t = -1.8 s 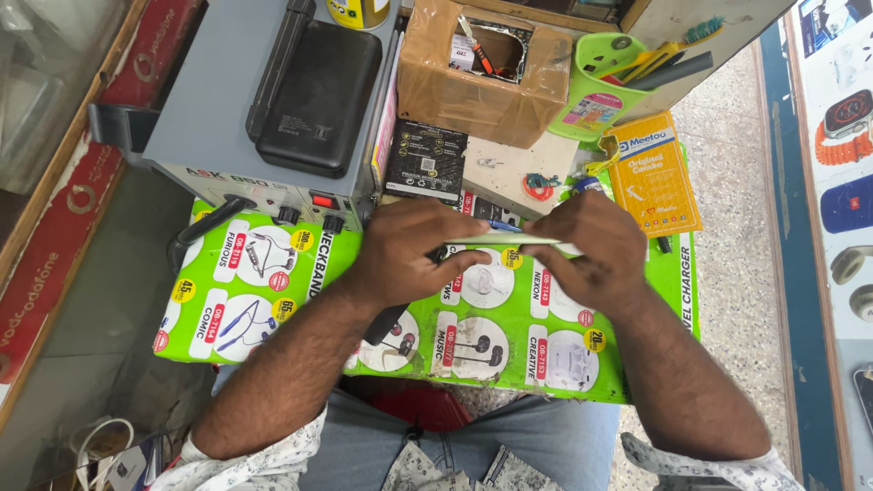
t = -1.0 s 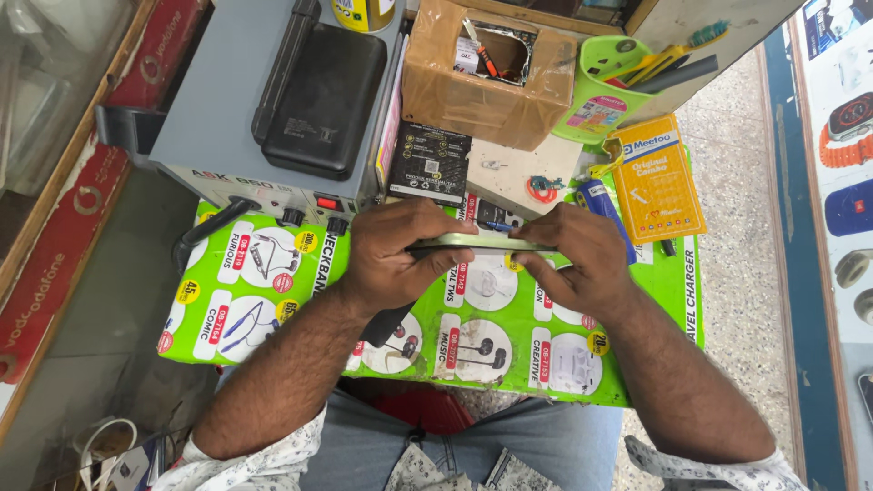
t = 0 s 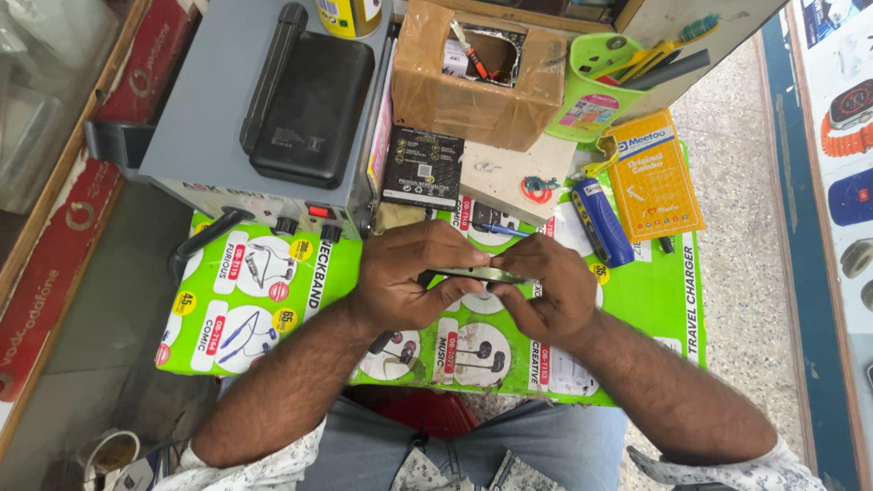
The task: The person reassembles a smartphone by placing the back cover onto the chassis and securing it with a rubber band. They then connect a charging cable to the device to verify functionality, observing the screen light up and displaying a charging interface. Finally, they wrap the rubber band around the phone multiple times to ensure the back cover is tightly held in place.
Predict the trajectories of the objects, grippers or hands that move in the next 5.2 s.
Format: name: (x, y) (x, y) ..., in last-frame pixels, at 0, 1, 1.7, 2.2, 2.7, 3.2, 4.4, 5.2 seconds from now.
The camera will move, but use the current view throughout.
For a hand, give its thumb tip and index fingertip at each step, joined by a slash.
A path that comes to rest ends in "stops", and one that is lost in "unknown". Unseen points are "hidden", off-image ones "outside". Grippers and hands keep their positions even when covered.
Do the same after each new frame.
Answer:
light green smartphone: (480, 274) (494, 264) (486, 280) (505, 269) (515, 242) (503, 242) (529, 198) (522, 211)
red charging cable: hidden hidden hidden hidden hidden hidden (191, 455) (215, 406)
left hand: (486, 295)/(481, 263) (480, 286)/(471, 251) (491, 293)/(483, 271) (487, 299)/(481, 251) (482, 254)/(484, 231) (470, 254)/(467, 238) (327, 411)/(310, 385) (379, 362)/(376, 351)
right hand: (485, 284)/(501, 266) (537, 269)/(546, 252) (493, 285)/(502, 268) (549, 272)/(557, 254) (514, 259)/(542, 217) (532, 256)/(552, 235) (577, 200)/(504, 185) (573, 205)/(494, 185)

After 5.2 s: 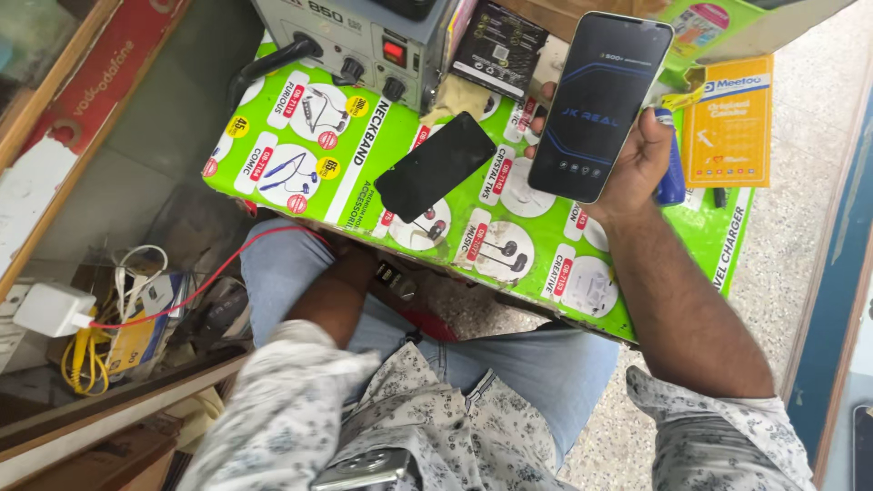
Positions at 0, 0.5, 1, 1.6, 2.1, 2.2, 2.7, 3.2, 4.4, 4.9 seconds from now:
light green smartphone: (599, 108) (613, 112) (609, 112) (605, 106) (605, 125) (609, 122) (630, 122) (671, 104) (644, 112) (641, 111)
red charging cable: (239, 252) (286, 349) (265, 259) (319, 356) (275, 390) (255, 412) (240, 349) (430, 282) (412, 304) (408, 305)
left hand: (395, 265)/(394, 255) (266, 355)/(268, 350) (384, 344)/(392, 326) (310, 396)/(334, 316) (254, 401)/(277, 386) (233, 412)/(267, 376) (368, 324)/(379, 314) (539, 213)/(553, 198) (542, 189)/(554, 191) (543, 196)/(553, 197)
right hand: (659, 107)/(577, 77) (675, 117)/(586, 82) (670, 115)/(581, 84) (665, 116)/(574, 91) (670, 128)/(580, 96) (675, 124)/(580, 91) (708, 129)/(605, 88) (749, 117)/(666, 63) (710, 128)/(640, 74) (706, 138)/(602, 94)

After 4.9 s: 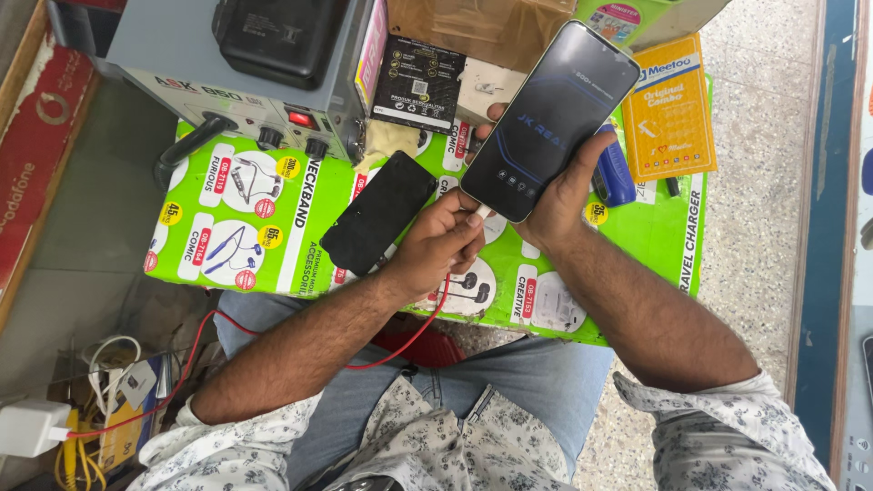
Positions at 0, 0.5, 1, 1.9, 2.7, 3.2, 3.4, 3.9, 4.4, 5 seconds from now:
light green smartphone: (550, 120) (523, 138) (519, 147) (521, 148) (520, 149) (521, 149) (533, 138) (527, 149) (456, 207) (455, 211)
red charging cable: (355, 367) (353, 371) (350, 373) (350, 373) (350, 375) (349, 373) (352, 368) (215, 312) (243, 427) (165, 346)
left hand: (478, 219)/(489, 217) (493, 238)/(508, 222) (493, 239)/(504, 222) (493, 241)/(505, 221) (493, 241)/(503, 224) (494, 240)/(503, 224) (491, 236)/(502, 216) (296, 430)/(303, 426) (211, 490)/(221, 437) (490, 140)/(456, 146)
right hand: (617, 137)/(510, 109) (591, 129)/(486, 123) (575, 144)/(483, 127) (573, 148)/(485, 130) (572, 152)/(483, 130) (571, 150)/(484, 131) (622, 144)/(501, 127) (615, 147)/(506, 125) (434, 248)/(441, 179) (563, 128)/(562, 106)

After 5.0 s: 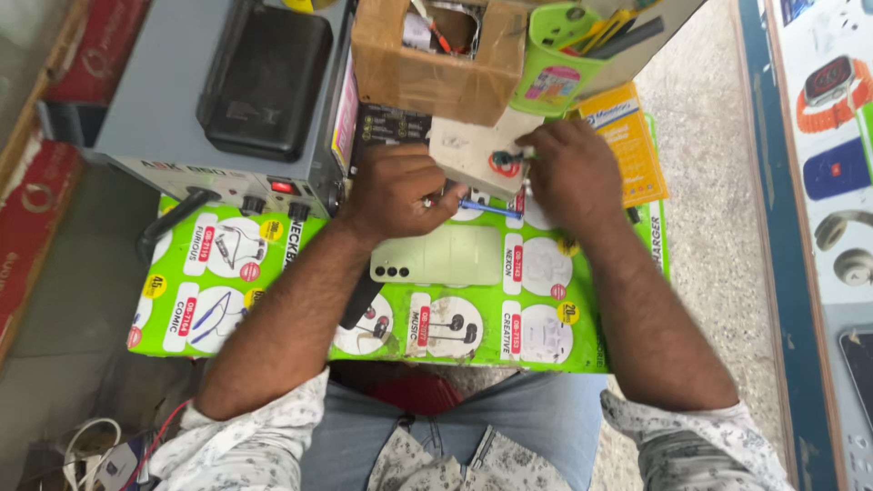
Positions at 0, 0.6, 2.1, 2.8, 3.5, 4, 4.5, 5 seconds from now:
light green smartphone: (436, 255) (436, 255) (436, 255) (442, 253) (443, 190) (412, 142) (423, 154) (427, 156)
red rubber band: hidden hidden (572, 166) (566, 178) (552, 160) (520, 172) (491, 215) (519, 205)
left hand: (460, 187)/(430, 195) (438, 289)/(446, 233) (426, 158)/(408, 168) (436, 294)/(466, 235) (334, 145)/(461, 169) (416, 181)/(421, 113) (361, 153)/(425, 108) (352, 158)/(428, 105)
right hand: (527, 166)/(523, 146) (534, 145)/(540, 128) (639, 170)/(613, 209) (532, 209)/(562, 111) (532, 166)/(546, 105) (492, 204)/(504, 129) (475, 268)/(454, 209) (487, 228)/(480, 180)

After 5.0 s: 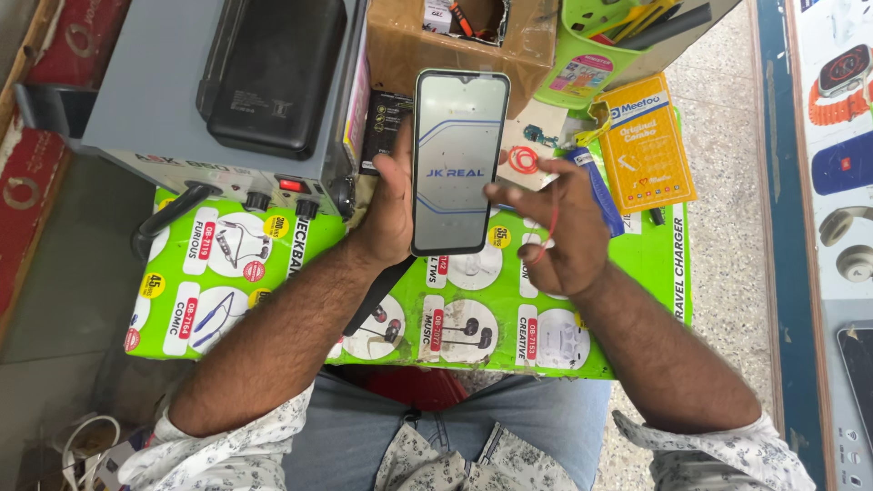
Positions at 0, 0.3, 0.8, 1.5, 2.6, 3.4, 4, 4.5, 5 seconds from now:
light green smartphone: (457, 162) (452, 156) (446, 153) (469, 166) (451, 155) (446, 152) (479, 185) (471, 174) (464, 166)
red rubber band: (554, 218) (502, 233) (534, 223) (504, 208) (490, 226) (491, 246) (571, 182) (561, 198) (509, 218)
left hand: (379, 164)/(457, 105) (373, 166)/(444, 99) (373, 163)/(442, 95) (409, 192)/(442, 117) (379, 172)/(443, 105) (371, 160)/(444, 104) (425, 193)/(472, 126) (408, 179)/(474, 130) (395, 177)/(459, 121)
right hand: (519, 241)/(511, 189) (480, 280)/(462, 232) (508, 260)/(490, 210) (475, 255)/(468, 193) (470, 263)/(460, 217) (479, 275)/(463, 236) (530, 198)/(552, 134) (528, 219)/(532, 166) (482, 250)/(485, 189)

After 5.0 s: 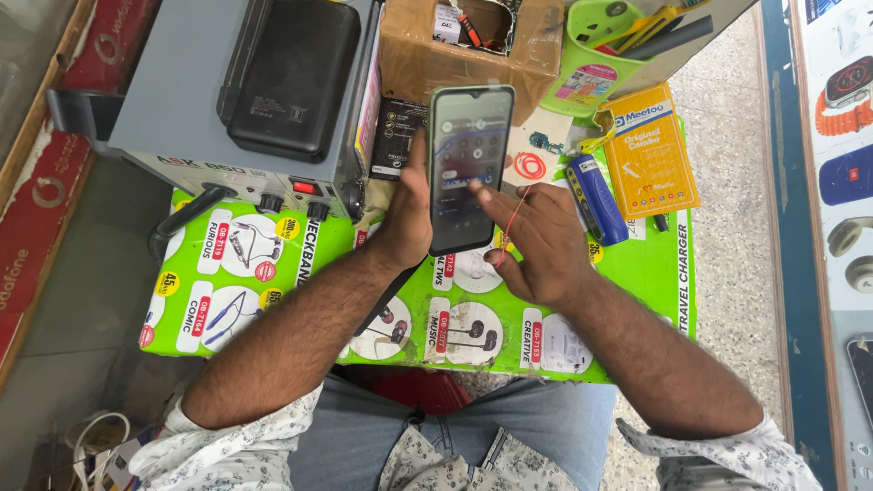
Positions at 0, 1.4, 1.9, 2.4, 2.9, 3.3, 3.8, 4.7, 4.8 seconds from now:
light green smartphone: (469, 169) (433, 146) (500, 195) (485, 178) (452, 153) (426, 143) (466, 164) (470, 174) (466, 173)
red rubber band: (513, 220) (504, 210) (507, 224) (551, 183) (480, 237) (501, 225) (484, 236) (579, 198) (574, 199)
left hand: (403, 178)/(465, 126) (368, 170)/(438, 111) (453, 217)/(501, 168) (419, 192)/(471, 129) (373, 167)/(448, 106) (340, 154)/(432, 96) (388, 173)/(458, 112) (395, 137)/(499, 144) (386, 136)/(493, 141)
right hand: (486, 251)/(489, 191) (474, 252)/(470, 206) (497, 249)/(497, 176) (516, 219)/(523, 167) (466, 269)/(458, 230) (467, 258)/(466, 217) (468, 255)/(458, 213) (531, 219)/(568, 147) (531, 225)/(560, 151)

